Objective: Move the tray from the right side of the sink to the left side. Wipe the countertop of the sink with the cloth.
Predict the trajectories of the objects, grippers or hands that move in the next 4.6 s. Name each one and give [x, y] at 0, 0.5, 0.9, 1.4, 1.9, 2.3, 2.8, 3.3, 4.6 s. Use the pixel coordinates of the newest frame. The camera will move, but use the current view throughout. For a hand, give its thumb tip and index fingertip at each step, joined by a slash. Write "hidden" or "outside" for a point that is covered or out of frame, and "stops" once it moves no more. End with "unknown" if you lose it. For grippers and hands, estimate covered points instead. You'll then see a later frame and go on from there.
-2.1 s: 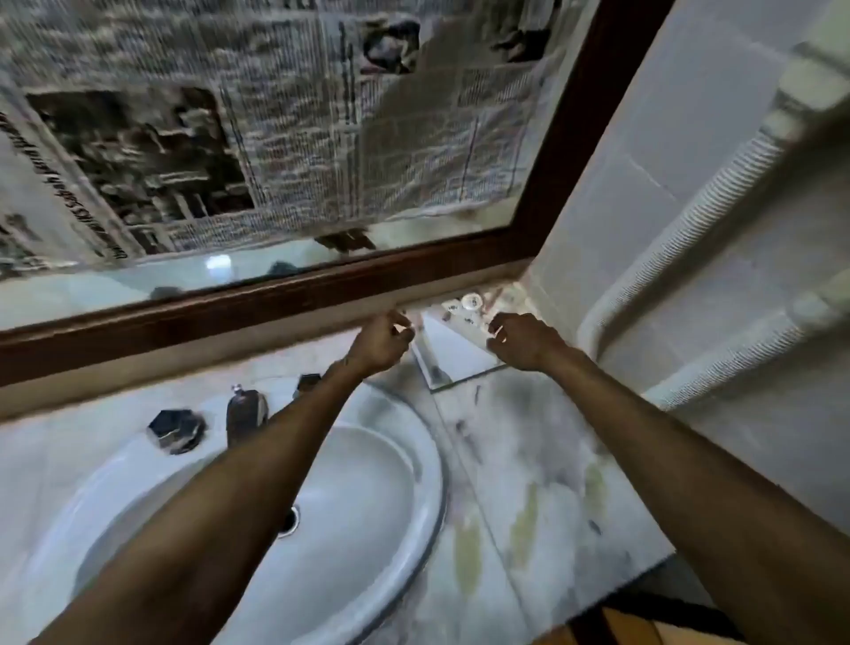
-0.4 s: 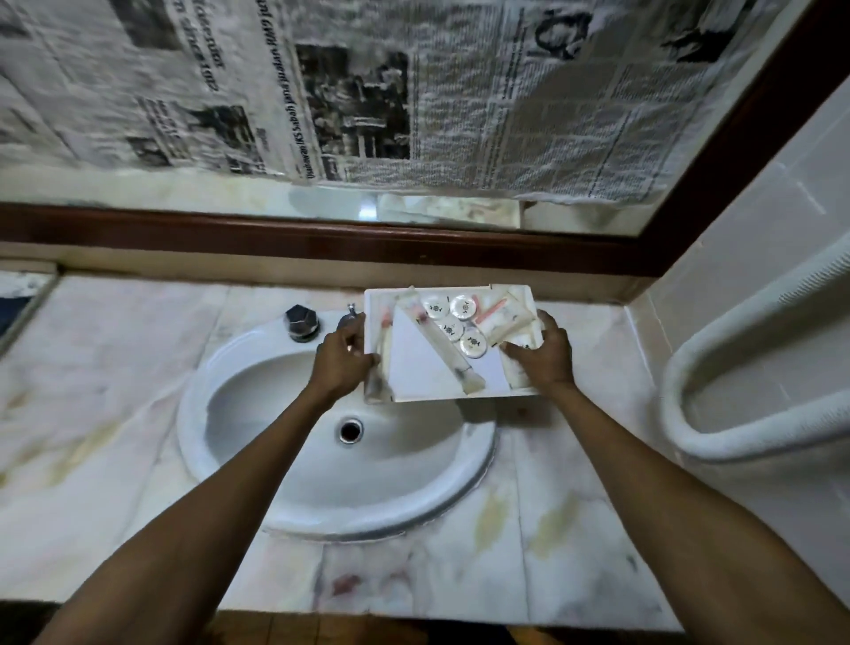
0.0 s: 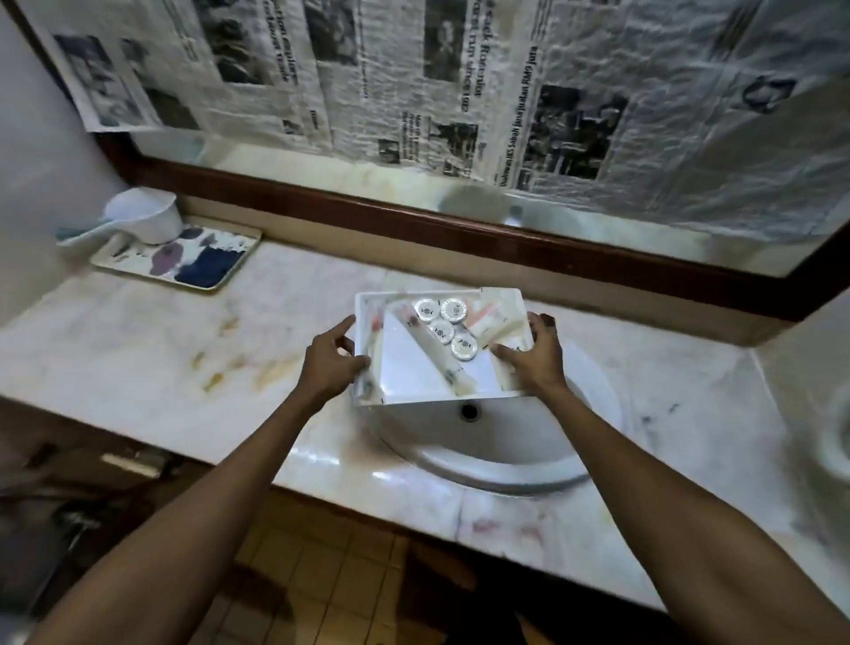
white toiletries tray: [442, 346] [233, 374] [151, 365] [116, 364] [111, 351] [108, 354] [83, 335] stops
dark blue cloth: [209, 266] [209, 266] [209, 266] [209, 266] [209, 266] [209, 266] [209, 266] [221, 266] [293, 270]
left hand: [364, 362]/[353, 316] [113, 431]/[80, 388] [28, 408]/outside outside outside outside [114, 273]/[117, 265] [211, 259]/[206, 246] [298, 280]/[313, 265]
right hand: [489, 352]/[520, 322] [260, 355]/[290, 312] [165, 325]/[194, 298] [114, 304]/[141, 285] [83, 289]/[103, 268] [66, 282]/[79, 258] [197, 243]/[202, 238] [278, 271]/[298, 261] [377, 315]/[397, 307]

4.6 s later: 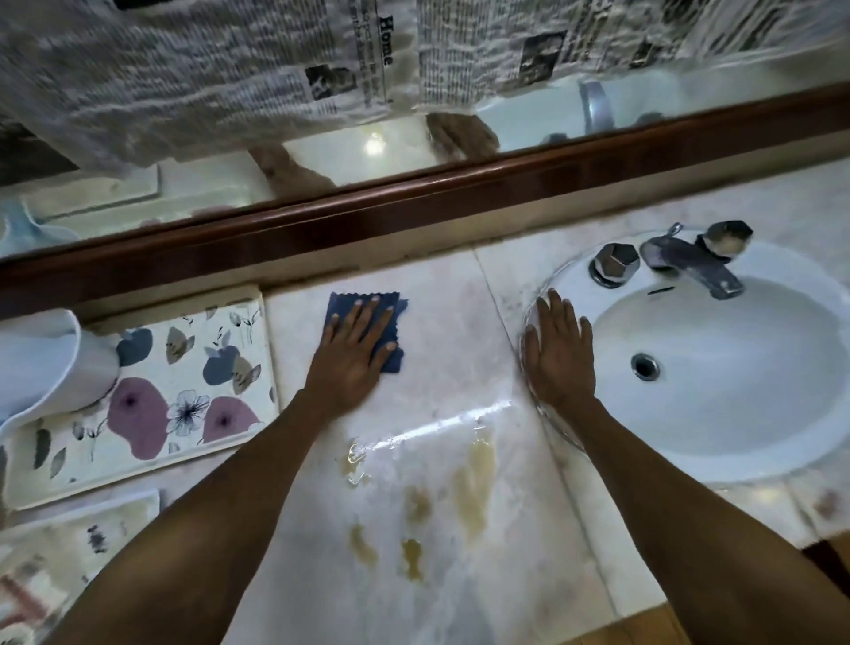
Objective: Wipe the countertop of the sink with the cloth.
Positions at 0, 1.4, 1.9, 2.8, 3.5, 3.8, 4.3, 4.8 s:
dark blue cloth: [364, 330] [455, 294] [382, 373] [342, 591] [246, 547] [259, 644] [242, 632] [222, 627]
left hand: [385, 343]/[383, 306] [479, 302]/[471, 271] [394, 382]/[399, 350] [365, 613]/[355, 560] [280, 532]/[251, 496] outside/[275, 601] [279, 630]/[254, 585] [265, 621]/[239, 576]
right hand: [535, 332]/[544, 306] [548, 324]/[558, 302] [538, 332]/[554, 304] [394, 419]/[399, 374] [385, 420]/[393, 376] [302, 493]/[299, 450] [287, 517]/[289, 464] [286, 521]/[288, 467]

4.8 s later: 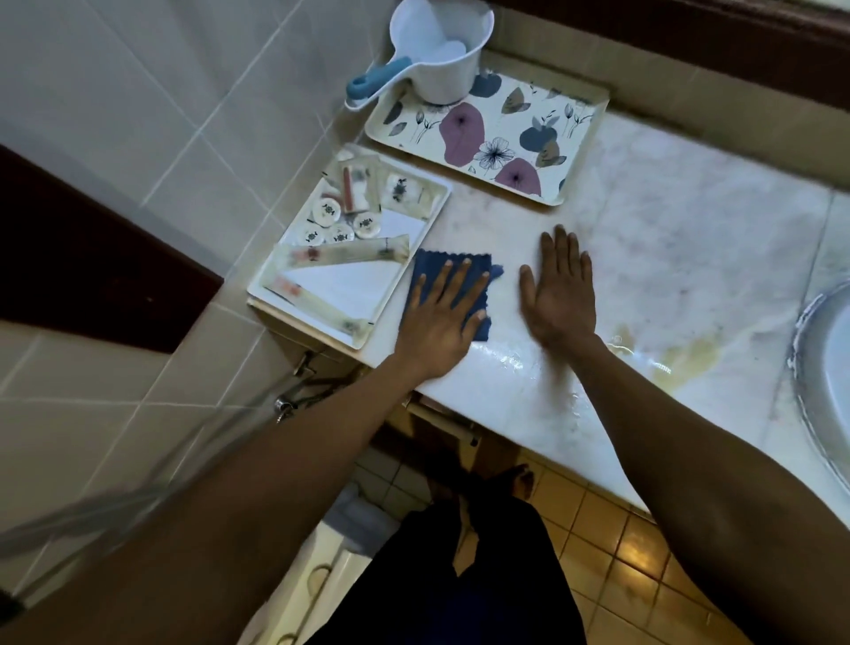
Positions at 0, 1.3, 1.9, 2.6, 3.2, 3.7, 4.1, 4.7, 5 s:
dark blue cloth: [452, 294] [584, 326] [670, 355] [745, 420] [738, 396] [672, 342] [772, 470] [795, 471] outside
left hand: [476, 314]/[476, 276] [614, 341]/[611, 300] [700, 369]/[703, 333] [775, 454]/[787, 408] [773, 430]/[775, 383] [700, 363]/[708, 321] [792, 513]/[822, 475] [818, 508]/outside outside
right hand: [529, 268]/[551, 236] outside outside outside outside outside outside outside outside

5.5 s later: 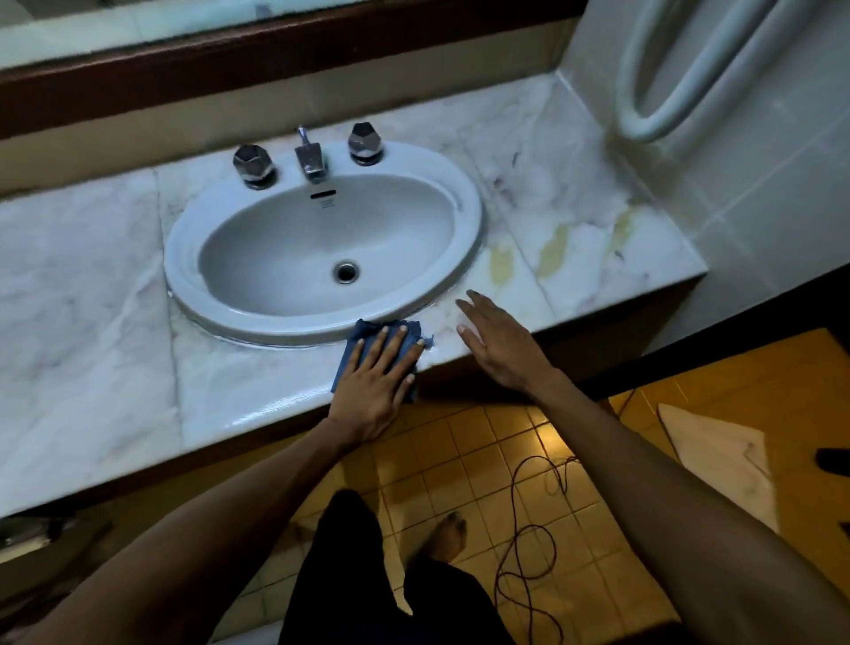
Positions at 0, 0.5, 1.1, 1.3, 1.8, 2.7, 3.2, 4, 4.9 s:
dark blue cloth: [380, 356] [501, 258] [527, 255] [529, 218] [514, 265] [541, 260] [559, 209] [628, 211] [540, 231]
left hand: [410, 376]/[416, 340] [526, 269]/[528, 242] [543, 272]/[549, 243] [553, 226]/[543, 199] [535, 280]/[532, 249] [567, 270]/[553, 241] [584, 211]/[576, 191] [656, 217]/[645, 195] [558, 248]/[562, 223]
right hand: [462, 327]/[461, 299] [624, 272]/[635, 260] [648, 251]/[666, 237] [650, 255]/[669, 238] [649, 259]/[667, 240] [649, 262]/[667, 241] [673, 274]/[684, 245] [694, 305]/[699, 260] [643, 250]/[641, 231]

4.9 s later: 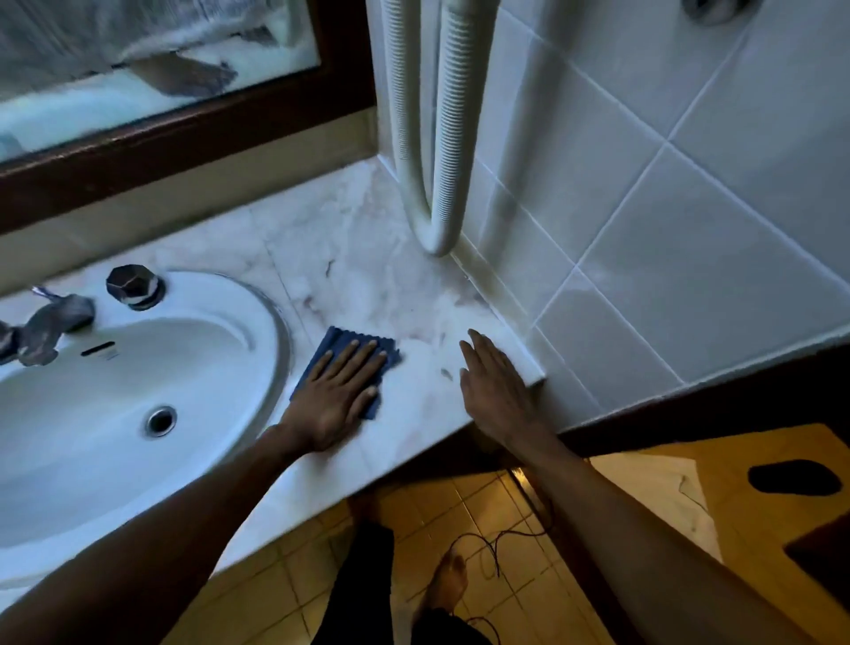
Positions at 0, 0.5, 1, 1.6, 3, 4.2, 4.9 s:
dark blue cloth: [345, 370] [272, 246] [255, 226] [349, 191] [312, 228] [238, 523] outside
left hand: [367, 387]/[375, 351] [295, 248]/[286, 222] [279, 217]/[262, 200] [363, 199]/[374, 179] [324, 239]/[339, 217] [269, 537]/[263, 488] outside
right hand: [467, 372]/[467, 344] [373, 292]/[388, 273] [352, 246]/[371, 223] [358, 243]/[379, 221] [378, 263]/[397, 244] [350, 405]/[367, 376] outside/[15, 566]

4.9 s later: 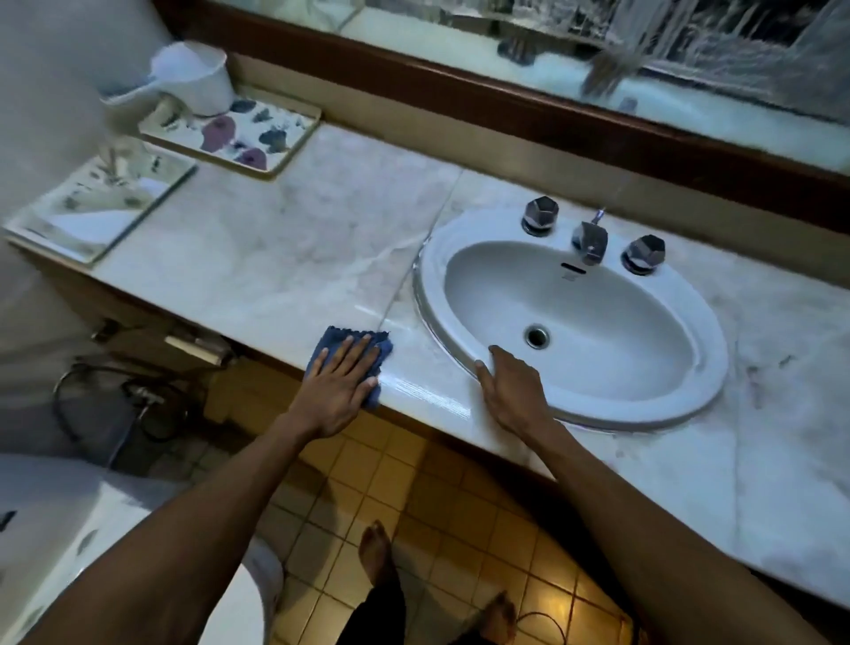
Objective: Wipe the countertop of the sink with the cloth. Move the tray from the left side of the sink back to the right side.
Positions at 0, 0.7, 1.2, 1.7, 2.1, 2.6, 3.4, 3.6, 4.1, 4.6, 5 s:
white toiletries tray: [102, 199] [102, 199] [102, 199] [102, 199] [102, 199] [104, 202] [174, 205] [232, 208] [449, 318] [673, 359] [780, 321]
dark blue cloth: [349, 362] [295, 287] [309, 223] [314, 212] [314, 212] [314, 212] [314, 212] [314, 212] [314, 212] [314, 212] hidden
left hand: [369, 378]/[373, 344] [317, 293]/[317, 264] [324, 227]/[329, 210] [267, 184]/[274, 177] [80, 205]/[78, 197] [47, 220]/[23, 233] [119, 226]/[78, 202] [171, 222]/[133, 187] [377, 309]/[361, 253] [598, 320]/[608, 271] [705, 279]/[702, 229]
right hand: [481, 361]/[490, 362] [385, 278]/[400, 256] [372, 220]/[382, 204] [319, 168]/[320, 159] [173, 164]/[181, 156] [145, 162]/[188, 174] [221, 192]/[246, 152] [279, 206]/[314, 164] [503, 352]/[563, 312] [733, 425]/[813, 418] outside

